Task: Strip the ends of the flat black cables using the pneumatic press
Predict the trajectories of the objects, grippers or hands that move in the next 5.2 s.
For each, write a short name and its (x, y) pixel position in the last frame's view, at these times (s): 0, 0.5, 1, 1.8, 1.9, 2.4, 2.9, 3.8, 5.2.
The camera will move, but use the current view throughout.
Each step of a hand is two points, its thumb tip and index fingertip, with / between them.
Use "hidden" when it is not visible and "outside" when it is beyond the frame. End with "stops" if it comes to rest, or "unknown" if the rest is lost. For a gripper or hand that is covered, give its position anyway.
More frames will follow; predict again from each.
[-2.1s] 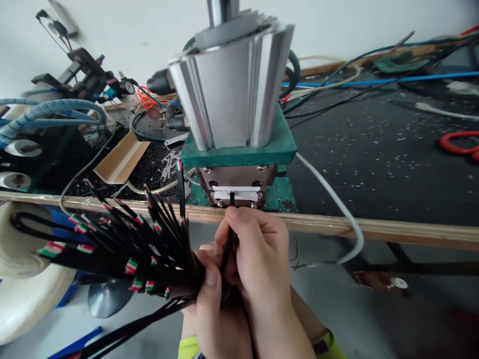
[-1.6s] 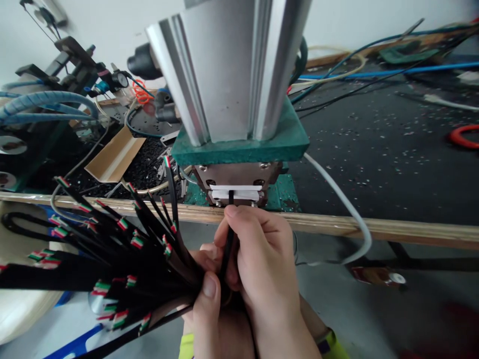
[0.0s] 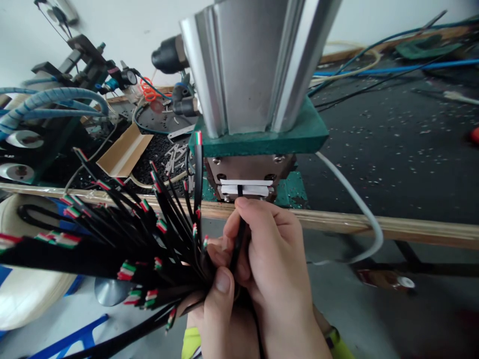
bundle of flat black cables: (159, 257) (156, 256) (199, 254) (161, 288) (160, 288) (165, 274) (177, 258) (181, 254) (170, 277)
left hand: (220, 267)/(218, 264) (217, 267)/(218, 264) (226, 254)/(215, 252) (189, 305)/(204, 314) (194, 286)/(209, 311) (206, 261)/(203, 273) (224, 250)/(216, 257) (235, 247)/(221, 252) (207, 277)/(194, 269)
right hand: (230, 195)/(227, 239) (230, 193)/(229, 237) (234, 206)/(237, 249) (194, 239)/(221, 264) (204, 238)/(228, 268) (204, 220)/(202, 249) (220, 199)/(229, 232) (231, 193)/(242, 236) (213, 228)/(221, 261)

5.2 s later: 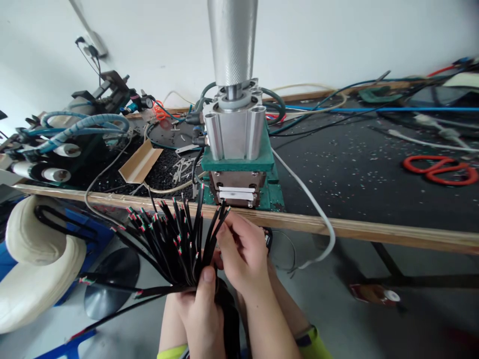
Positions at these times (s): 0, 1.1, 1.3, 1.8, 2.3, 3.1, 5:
bundle of flat black cables: (181, 255) (184, 249) (187, 247) (195, 236) (191, 235) (187, 234) (187, 242)
left hand: (207, 257)/(197, 257) (210, 245)/(203, 250) (213, 245)/(202, 243) unknown
right hand: (214, 218)/(218, 245) (211, 221)/(210, 235) (218, 217)/(219, 232) (213, 217)/(219, 234) (220, 211)/(228, 232) (226, 200)/(233, 227) (212, 214)/(212, 233)

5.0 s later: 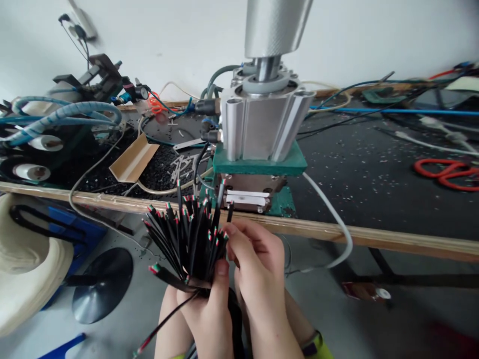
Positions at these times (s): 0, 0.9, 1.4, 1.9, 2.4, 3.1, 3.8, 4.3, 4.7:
bundle of flat black cables: (190, 255) (196, 243) (184, 261) (164, 278) (183, 272) (192, 248) (194, 247) (175, 258) (162, 278)
right hand: (219, 222)/(219, 244) (236, 205)/(242, 235) (227, 222)/(227, 249) (194, 243)/(209, 261) (203, 247)/(210, 279) (233, 206)/(240, 241) (233, 204)/(237, 237) (226, 230)/(225, 257) (208, 233)/(231, 258)

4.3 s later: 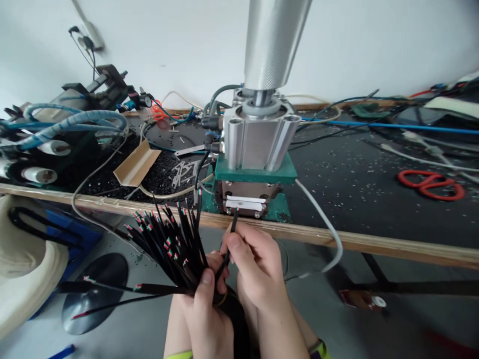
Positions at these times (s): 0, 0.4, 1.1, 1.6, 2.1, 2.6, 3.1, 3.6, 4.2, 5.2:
bundle of flat black cables: (178, 259) (164, 278) (171, 264) (192, 246) (195, 243) (167, 262) (152, 285) (192, 257) (191, 242) (159, 290)
left hand: (210, 262)/(209, 267) (202, 280)/(199, 278) (204, 261)/(197, 266) (227, 246)/(219, 247) (225, 247)/(220, 248) (199, 263)/(197, 264) (189, 285)/(190, 284) (219, 257)/(213, 260) (222, 246)/(224, 248) (190, 292)/(195, 300)
right hand: (227, 232)/(225, 259) (208, 236)/(230, 260) (216, 224)/(215, 254) (234, 204)/(238, 236) (235, 204)/(238, 235) (220, 233)/(214, 255) (206, 244)/(202, 270) (235, 211)/(233, 240) (237, 205)/(236, 234) unknown

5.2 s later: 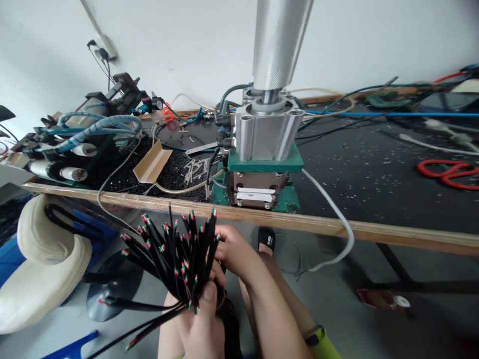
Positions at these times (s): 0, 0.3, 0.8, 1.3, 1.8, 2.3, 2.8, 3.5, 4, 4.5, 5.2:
bundle of flat black cables: (181, 269) (194, 257) (208, 238) (202, 238) (203, 235) (201, 232) (200, 231) (189, 251) (180, 264) (200, 249) (203, 247)
left hand: (209, 271)/(212, 280) (219, 254)/(217, 270) (226, 243)/(220, 251) (224, 239)/(219, 243) (233, 235)/(228, 241) (241, 229)/(235, 239) (235, 232)/(229, 240) (213, 247)/(208, 253) (211, 261)/(218, 280) (223, 246)/(213, 249) (238, 243)/(227, 247)

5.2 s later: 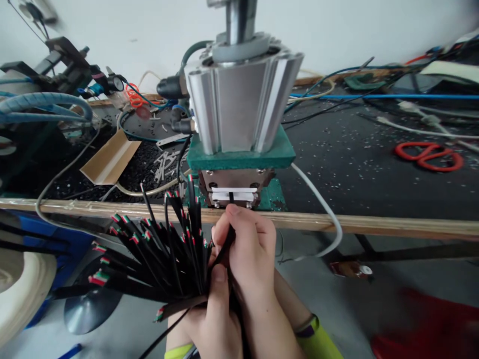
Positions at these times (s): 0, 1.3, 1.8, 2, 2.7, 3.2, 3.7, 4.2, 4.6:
bundle of flat black cables: (169, 267) (138, 306) (144, 291) (156, 276) (176, 256) (178, 248) (182, 247) (163, 278) (183, 276)
left hand: (215, 253)/(202, 259) (172, 298)/(173, 297) (187, 281)/(192, 277) (194, 277)/(190, 267) (212, 255)/(200, 254) (216, 248)/(202, 249) (215, 245)/(206, 247) (205, 272)/(195, 270) (212, 270)/(198, 269)
right hand: (224, 201)/(219, 245) (182, 234)/(198, 265) (172, 266)/(169, 285) (177, 260)/(178, 302) (214, 213)/(213, 243) (217, 204)/(219, 234) (218, 203)/(221, 235) (210, 240)/(208, 269) (210, 219)/(213, 253)

